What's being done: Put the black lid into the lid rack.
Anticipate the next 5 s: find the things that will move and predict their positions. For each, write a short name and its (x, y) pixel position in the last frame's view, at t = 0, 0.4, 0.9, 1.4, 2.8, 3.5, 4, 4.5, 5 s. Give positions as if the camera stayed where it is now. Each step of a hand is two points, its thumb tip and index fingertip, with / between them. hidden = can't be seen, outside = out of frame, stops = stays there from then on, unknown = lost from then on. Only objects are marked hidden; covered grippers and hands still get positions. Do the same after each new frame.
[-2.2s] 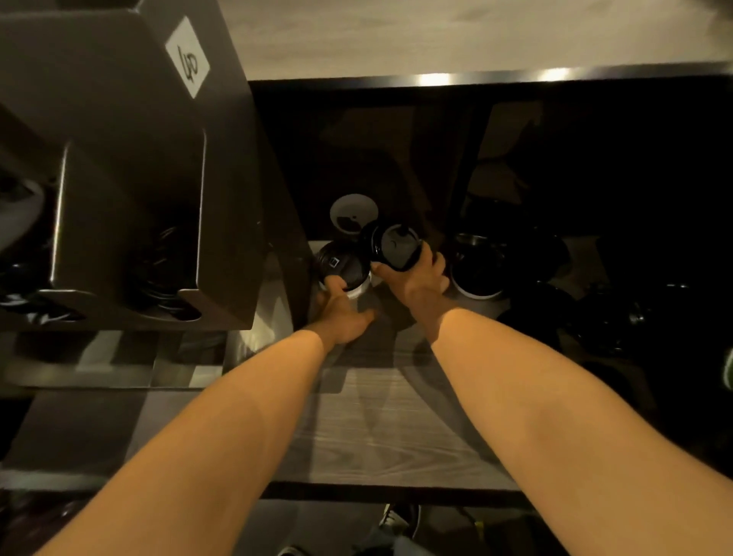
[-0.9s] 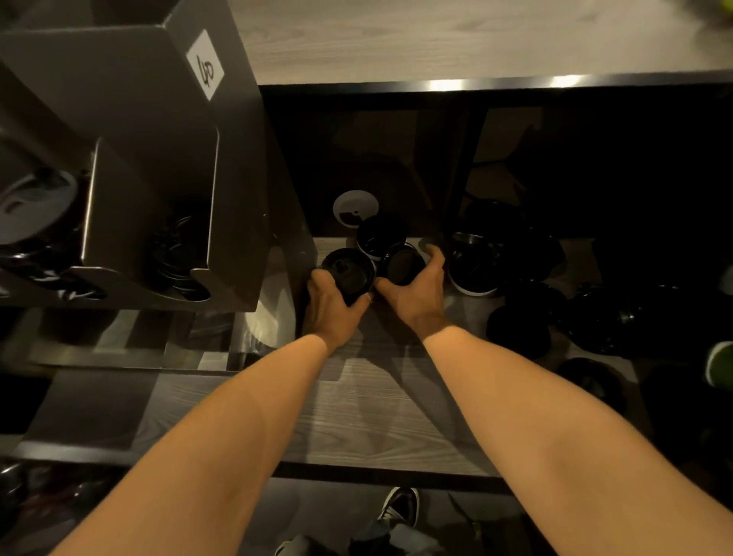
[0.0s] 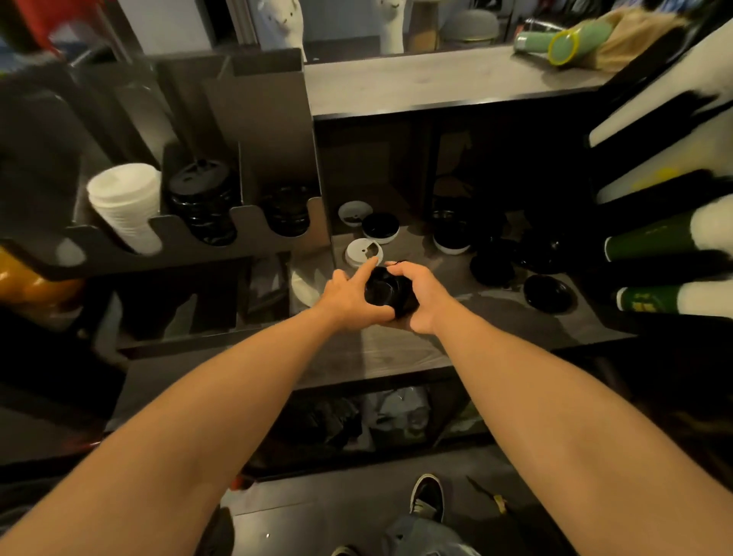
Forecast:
black cup lid: (381, 289) (341, 279) (258, 245) (165, 174) (200, 171) (197, 174) stops
black cup lid: (403, 292) (378, 317) (316, 272) (206, 156) (202, 161) (224, 190) (273, 181) (277, 190) (280, 198)
left hand: (390, 310)/(374, 256) (354, 315)/(330, 251) (270, 276)/(255, 238) (171, 198)/(150, 155) (182, 196)/(165, 158) (252, 222)/(214, 156) (262, 204)/(268, 158) (277, 217)/(269, 195) (281, 215)/(269, 204)
right hand: (389, 272)/(378, 274) (359, 272)/(355, 301) (279, 236)/(289, 260) (177, 170)/(212, 128) (189, 151)/(190, 133) (201, 166)/(224, 170) (260, 197)/(272, 164) (262, 205)/(278, 181) (275, 195)/(282, 184)

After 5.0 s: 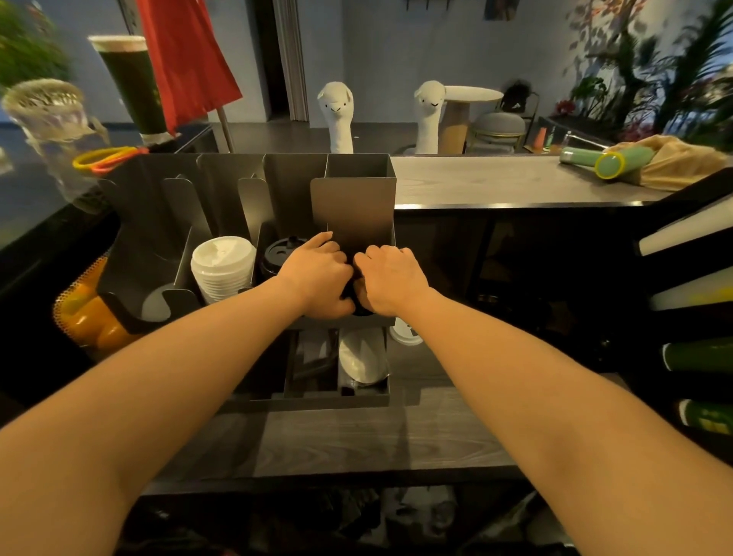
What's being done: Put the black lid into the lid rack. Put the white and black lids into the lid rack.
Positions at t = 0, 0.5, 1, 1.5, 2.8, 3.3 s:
white cup lid: (405, 332) (405, 332) (405, 332) (405, 332) (410, 323) (416, 314)
black cup lid: hidden hidden (427, 304) (427, 304) (441, 305) (451, 292)
left hand: (356, 295)/(343, 282) (359, 294)/(351, 282) (415, 386)/(415, 369) (448, 389)/(444, 363) (426, 343)/(414, 324) (425, 331)/(416, 318)
right hand: (353, 276)/(358, 265) (378, 268)/(372, 258) (440, 371)/(441, 353) (473, 374)/(472, 361) (439, 325)/(442, 323) (447, 310)/(455, 306)

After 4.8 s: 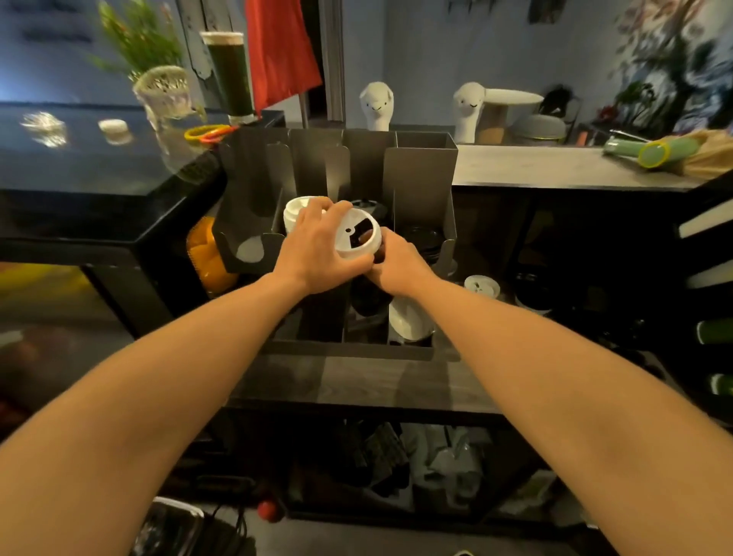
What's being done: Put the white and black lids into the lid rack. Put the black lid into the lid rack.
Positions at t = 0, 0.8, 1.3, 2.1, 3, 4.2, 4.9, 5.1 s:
white cup lid: (356, 233) (315, 205) (315, 206) (304, 206) stops
black cup lid: (369, 295) (343, 253) (348, 259) (352, 246) (425, 230) stops
left hand: (371, 256)/(349, 205) (325, 224)/(309, 202) (325, 223)/(308, 194) (368, 253)/(348, 243) (432, 235)/(422, 213) (435, 247)/(420, 230) (469, 327)/(450, 324) (498, 342)/(478, 337)
right hand: (359, 268)/(362, 240) (332, 231)/(318, 213) (331, 239)/(321, 205) (365, 219)/(360, 217) (430, 214)/(460, 196) (436, 217)/(445, 225) (478, 314)/(480, 310) (507, 342)/(509, 332)

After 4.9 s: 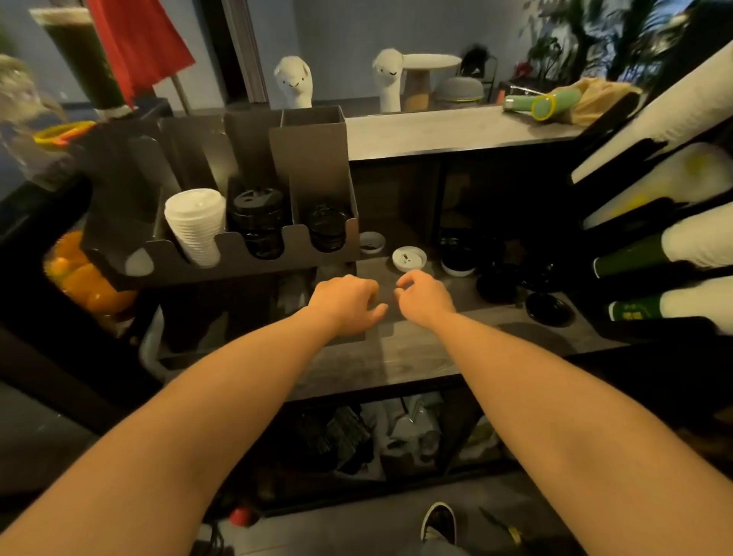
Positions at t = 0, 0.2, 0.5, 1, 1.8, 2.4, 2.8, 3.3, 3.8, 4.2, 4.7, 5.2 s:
black cup lid: (498, 285) (498, 285) (498, 285) (498, 285) (485, 288) (435, 289) (380, 292) (311, 254) (252, 186) (259, 194) (261, 197) (254, 195)
black cup lid: (549, 310) (549, 310) (549, 310) (550, 305) (527, 294) (473, 310) (413, 322) (352, 304) (302, 241) (304, 241) (308, 250) (296, 227)
left hand: (385, 304)/(368, 304) (417, 313)/(399, 311) (462, 315)/(450, 304) (493, 306)/(497, 296) (486, 299)/(483, 295) (421, 265)/(426, 275) (370, 273)/(370, 259) (328, 274)/(298, 226) (268, 197)/(237, 167) (274, 201)/(244, 191) (278, 207)/(242, 189) (275, 192)/(262, 177)
right hand: (396, 289)/(399, 284) (429, 311)/(431, 300) (496, 310)/(499, 298) (538, 323)/(542, 312) (526, 301)/(527, 298) (456, 281)/(469, 303) (389, 269)/(407, 303) (343, 244)/(341, 266) (279, 203)/(271, 167) (281, 206)/(272, 183) (283, 216)/(271, 185) (299, 182)/(287, 170)

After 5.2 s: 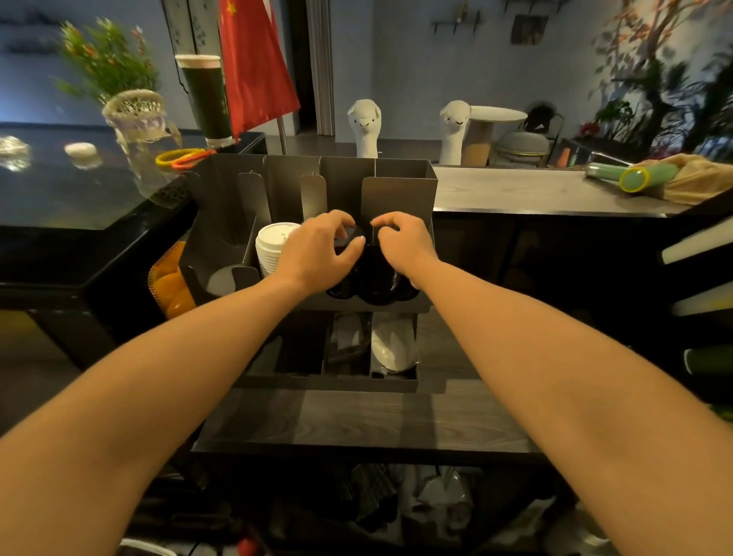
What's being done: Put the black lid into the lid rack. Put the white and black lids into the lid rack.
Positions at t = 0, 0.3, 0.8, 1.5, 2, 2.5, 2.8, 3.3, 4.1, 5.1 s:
black cup lid: (377, 275) (391, 267) (404, 249) (409, 260) (408, 266) stops
left hand: (363, 239)/(351, 222) (406, 294)/(384, 233) (415, 270)/(395, 229) (419, 268)/(388, 255) (415, 267)/(386, 269) (416, 258)/(395, 253) (416, 260)/(394, 271) (490, 353)/(469, 358) (490, 343)/(479, 327) (476, 329)/(471, 323)
right hand: (385, 231)/(373, 217) (408, 228)/(400, 225) (429, 237)/(434, 232) (418, 250)/(408, 247) (413, 255)/(403, 254) (418, 256)/(411, 246) (432, 251)/(433, 239) (513, 369)/(523, 355) (532, 347)/(527, 329) (518, 328)/(515, 326)

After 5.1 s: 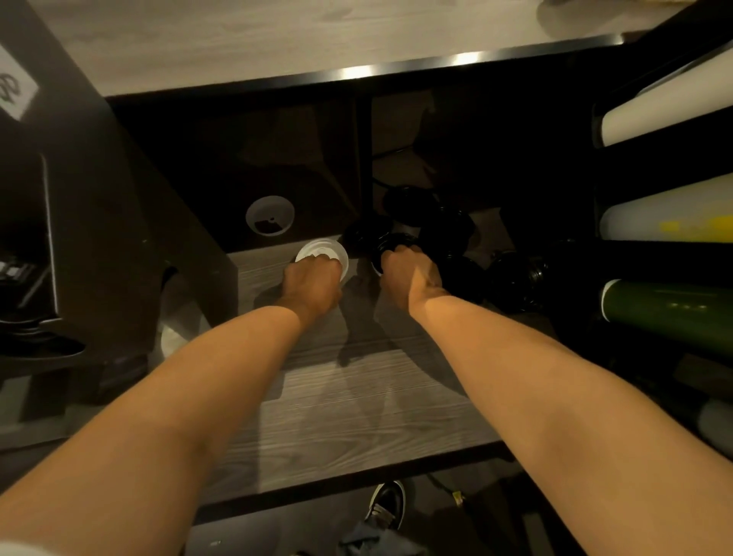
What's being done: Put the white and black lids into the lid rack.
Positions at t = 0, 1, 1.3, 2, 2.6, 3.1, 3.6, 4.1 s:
white cup lid: (322, 259) (324, 275) (273, 324) outside outside outside outside outside
black cup lid: (395, 252) (361, 292) (325, 327) (104, 522) outside outside outside outside
left hand: (333, 280)/(330, 268) (323, 282)/(318, 278) (245, 321)/(248, 323) outside outside outside outside outside
right hand: (391, 268)/(392, 260) (364, 285)/(349, 234) (320, 306)/(327, 323) outside/(66, 477) outside outside outside outside

